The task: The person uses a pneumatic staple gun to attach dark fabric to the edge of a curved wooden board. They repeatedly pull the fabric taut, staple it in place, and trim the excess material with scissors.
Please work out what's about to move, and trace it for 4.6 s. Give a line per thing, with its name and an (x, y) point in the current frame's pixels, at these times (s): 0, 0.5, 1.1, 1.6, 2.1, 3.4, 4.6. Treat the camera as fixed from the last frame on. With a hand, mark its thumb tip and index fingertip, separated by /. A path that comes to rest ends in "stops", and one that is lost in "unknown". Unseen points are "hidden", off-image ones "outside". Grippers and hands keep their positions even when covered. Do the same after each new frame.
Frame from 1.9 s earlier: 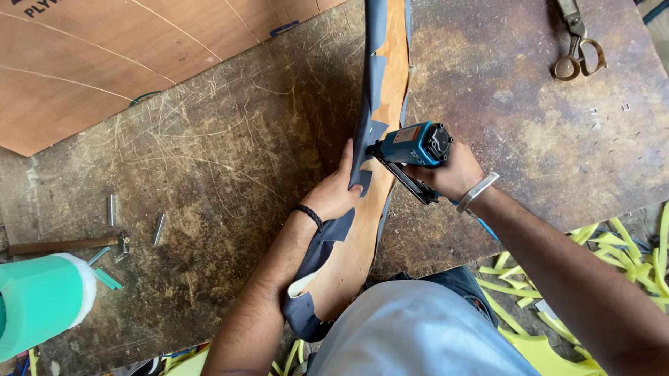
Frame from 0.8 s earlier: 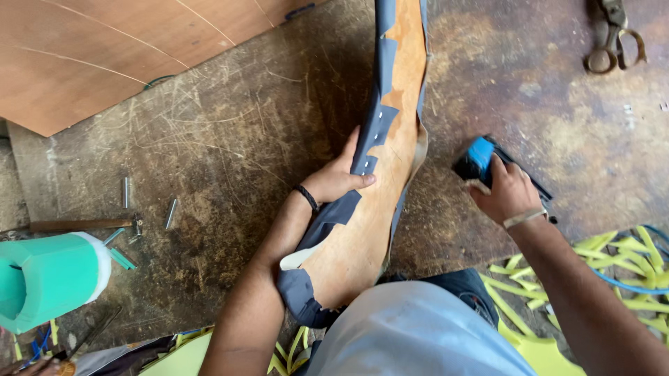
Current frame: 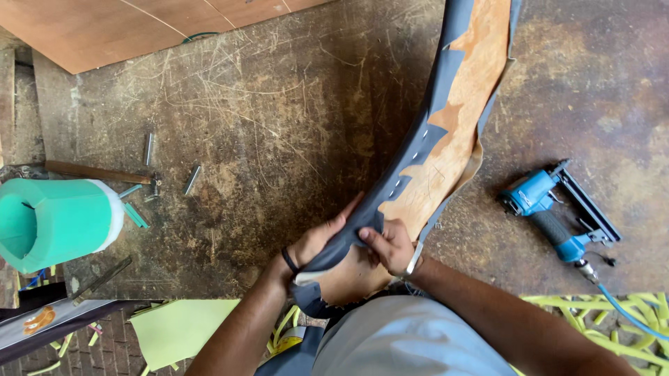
curved wooden board with dark fabric: (452, 120) (438, 117) (489, 121) (490, 125) (484, 128) (456, 130) (465, 125)
blue pneumatic staple gun: (556, 211) (556, 211) (544, 201) (429, 230) (426, 236) (525, 195) (525, 195)
left hand: (341, 213)/(365, 194) (357, 225)/(354, 187) (382, 222)/(390, 171) (387, 225)/(394, 173) (382, 233)/(391, 171) (305, 236)/(321, 216) (342, 249)/(340, 219)
right hand: (364, 228)/(370, 249) (364, 237)/(363, 242) (528, 223)/(560, 200) (441, 262)/(458, 266) (431, 266)/(445, 272) (334, 247)/(317, 219) (508, 232)/(551, 205)

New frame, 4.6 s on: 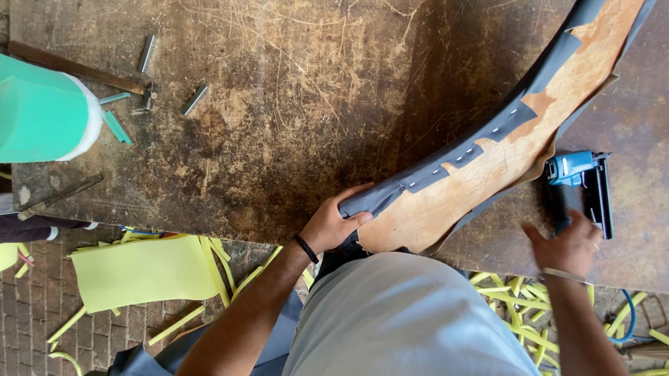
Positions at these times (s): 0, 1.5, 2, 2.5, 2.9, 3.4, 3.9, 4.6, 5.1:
blue pneumatic staple gun: (577, 188) (427, 231) (579, 211) (578, 217) (578, 217) (578, 217) (575, 206) (455, 218) (423, 219)
left hand: (371, 217)/(372, 186) (382, 214)/(367, 162) (374, 208)/(375, 166) (370, 207)/(374, 170) (367, 176)/(379, 170) (388, 176)/(397, 165) (395, 203)/(399, 170) (399, 207)/(387, 182) (382, 173)/(401, 169)
right hand: (524, 226)/(573, 207) (425, 271)/(432, 264) (550, 215)/(593, 198) (391, 174)/(387, 192) (410, 184)/(396, 189) (401, 193)/(407, 210) (540, 210)/(574, 203) (448, 246)/(459, 248) (423, 243)/(438, 240)

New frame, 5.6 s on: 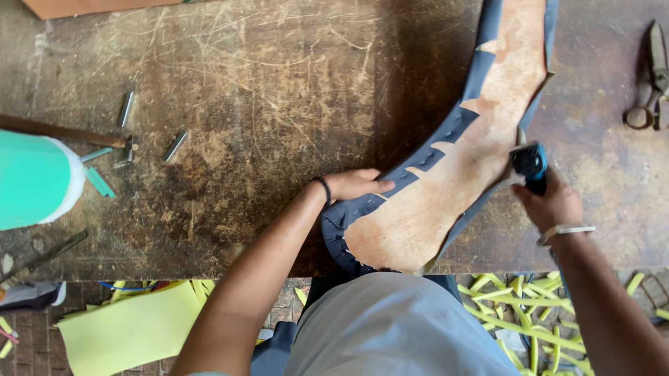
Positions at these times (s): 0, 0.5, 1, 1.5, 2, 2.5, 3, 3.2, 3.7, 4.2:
curved wooden board with dark fabric: (495, 115) (504, 121) (504, 123) (484, 126) (485, 133) (480, 138) (472, 143) (479, 140) (496, 137) (484, 133)
blue pneumatic staple gun: (531, 169) (582, 186) (582, 186) (582, 186) (582, 186) (565, 181) (598, 149) (593, 116) (576, 117) (549, 125)
left hand: (392, 185)/(383, 182) (477, 143)/(454, 119) (513, 149)/(500, 90) (532, 69)/(531, 62) (540, 80)/(533, 49) (505, 104)/(496, 55) (501, 103)/(489, 62) (505, 106)/(497, 60) (522, 124)/(515, 51) (533, 75)/(515, 56)
right hand: (515, 189)/(535, 173) (528, 164)/(545, 150) (530, 86)/(539, 98) (542, 85)/(528, 92) (536, 77)/(525, 85) (549, 167)/(561, 166) (570, 154)/(579, 142) (574, 129)/(580, 113) (555, 132)/(559, 115) (539, 144)/(545, 134)

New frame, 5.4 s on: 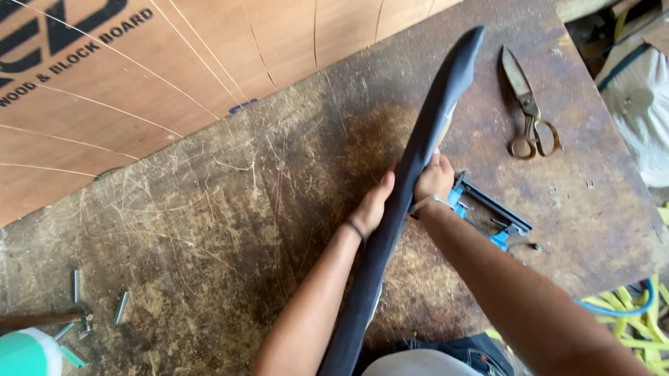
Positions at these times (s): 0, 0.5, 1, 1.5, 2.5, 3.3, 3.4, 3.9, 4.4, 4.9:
curved wooden board with dark fabric: (385, 240) (382, 239) (391, 246) (382, 245) (383, 263) (386, 217) (387, 215) (390, 216) (384, 267) (376, 285)
blue pneumatic staple gun: (486, 211) (486, 211) (487, 220) (452, 177) (443, 205) (443, 205) (443, 205) (443, 205) (475, 202) (455, 156)
left hand: (391, 173)/(396, 162) (413, 162)/(387, 133) (406, 185)/(383, 138) (401, 184)/(379, 136) (400, 203)/(386, 164) (407, 116)/(410, 101) (413, 98)/(417, 91) (432, 110)/(413, 79) (402, 154)/(379, 114) (401, 160)/(377, 119)
right hand: (438, 145)/(424, 155) (421, 146)/(414, 156) (466, 246)/(487, 213) (441, 187)/(451, 190) (441, 176)/(456, 155) (444, 99)/(430, 114) (446, 97)/(434, 111) (433, 100)/(424, 115) (456, 230)/(475, 199) (447, 169)/(450, 147)

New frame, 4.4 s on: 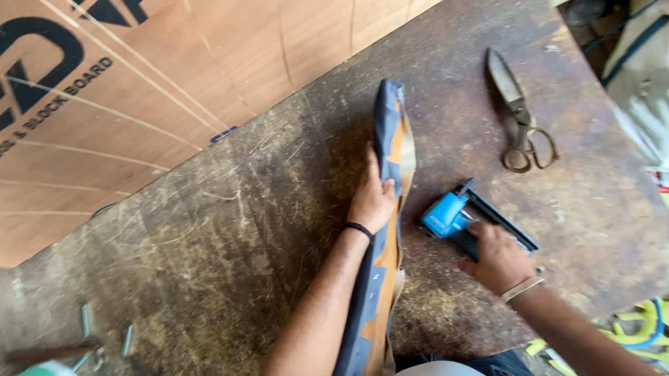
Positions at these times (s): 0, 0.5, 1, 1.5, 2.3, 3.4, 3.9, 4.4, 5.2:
curved wooden board with dark fabric: (374, 303) (367, 322) (372, 322) (369, 315) (334, 299) (334, 299) (334, 299) (334, 299) (347, 330)
blue pneumatic staple gun: (470, 222) (440, 182) (434, 190) (489, 198) (512, 220) (516, 228) (521, 229) (473, 218) (520, 223)
left hand: (387, 179)/(359, 141) (387, 186)/(358, 146) (400, 205)/(357, 142) (395, 198)/(364, 145) (475, 233)/(461, 204) (485, 243)/(484, 241) (449, 272)/(456, 251) (422, 221)/(450, 243) (345, 315)/(312, 284)
right hand: (452, 255)/(470, 219) (431, 200)/(434, 173) (427, 212)/(429, 190) (484, 186)/(471, 189) (522, 207)/(492, 204) (546, 220)/(516, 217) (563, 222)/(532, 216) (490, 207)/(458, 208) (467, 233)/(480, 207)

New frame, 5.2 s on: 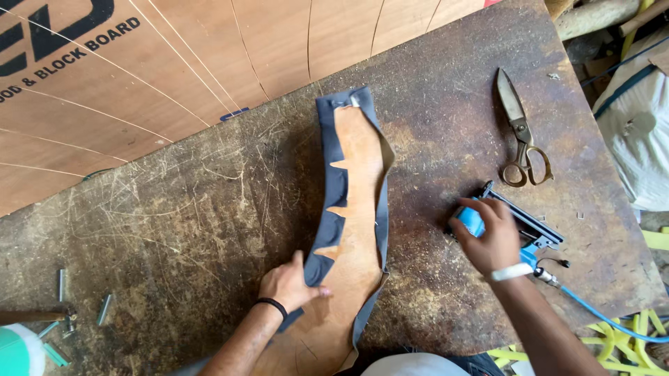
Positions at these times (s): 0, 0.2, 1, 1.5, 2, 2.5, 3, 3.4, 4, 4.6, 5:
curved wooden board with dark fabric: (332, 298) (356, 289) (381, 267) (373, 287) (361, 290) (366, 288) (363, 297) (361, 300) (359, 299) (355, 302) (367, 290)
blue pneumatic staple gun: (507, 225) (507, 225) (507, 225) (507, 225) (507, 225) (497, 212) (458, 172) (451, 178) (443, 202) (509, 231) (515, 244)
left hand: (328, 291)/(297, 260) (351, 308)/(328, 270) (381, 271)/(373, 224) (396, 202)/(396, 178) (435, 180)/(422, 144) (411, 186)/(400, 142) (409, 187)/(396, 144) (407, 193)/(394, 142) (400, 163)/(398, 139) (391, 160)/(393, 151) (328, 263)/(324, 254)
right hand: (453, 224)/(467, 201) (410, 137)/(409, 142) (431, 107)/(433, 123) (435, 163)/(421, 165) (443, 168)/(430, 172) (466, 244)/(496, 207) (461, 193)/(475, 188) (455, 201)/(466, 191) (452, 225)/(460, 215) (495, 259)/(507, 223) (527, 192)/(540, 179)

